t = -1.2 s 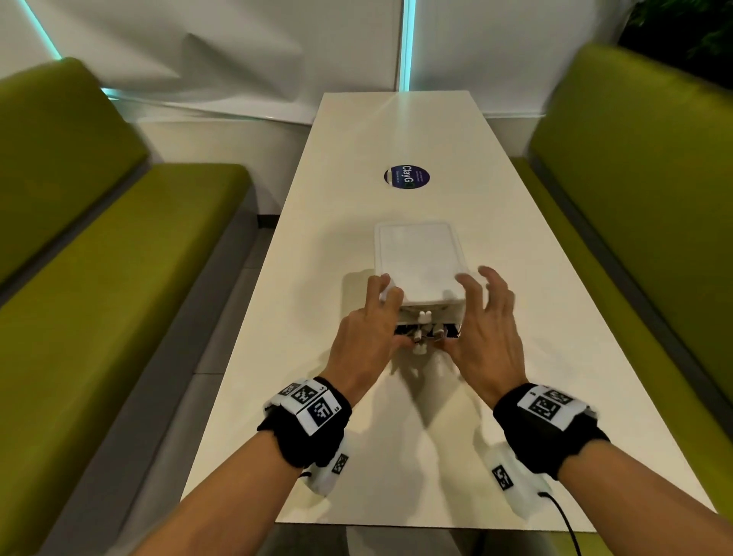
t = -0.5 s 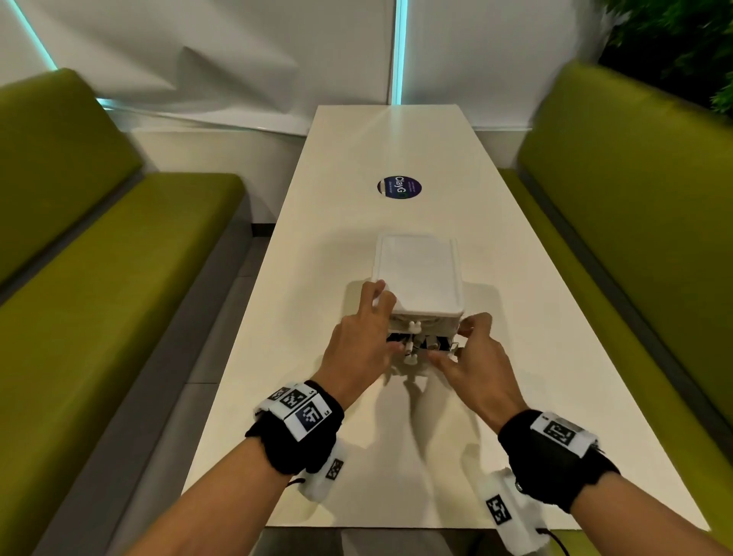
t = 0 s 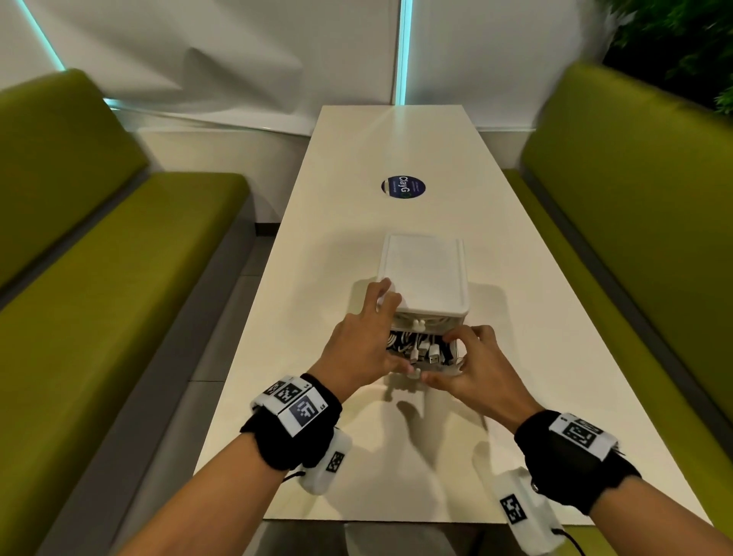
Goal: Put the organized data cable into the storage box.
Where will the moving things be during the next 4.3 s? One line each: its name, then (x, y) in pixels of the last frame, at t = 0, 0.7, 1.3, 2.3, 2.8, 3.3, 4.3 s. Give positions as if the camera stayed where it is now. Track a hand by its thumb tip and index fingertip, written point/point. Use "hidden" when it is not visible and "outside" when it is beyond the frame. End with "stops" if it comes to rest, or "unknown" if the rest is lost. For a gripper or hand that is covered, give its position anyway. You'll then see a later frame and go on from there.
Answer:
white plastic storage box: (424, 285) (423, 285) (421, 283) (419, 283) (419, 286) (420, 286) (414, 266)
clear box drawer with data cables: (424, 353) (421, 350) (421, 350) (422, 347) (423, 342) (421, 342) (412, 316)
left hand: (414, 369)/(398, 303) (410, 346)/(398, 306) (392, 344)/(396, 306) (408, 363)/(395, 301) (399, 352)/(394, 309) (374, 338)/(392, 300) (393, 277)/(398, 294)
right hand: (419, 375)/(441, 339) (423, 350)/(446, 357) (447, 356)/(438, 357) (440, 360)/(449, 293) (429, 347)/(450, 295) (429, 343)/(456, 310) (440, 283)/(437, 295)

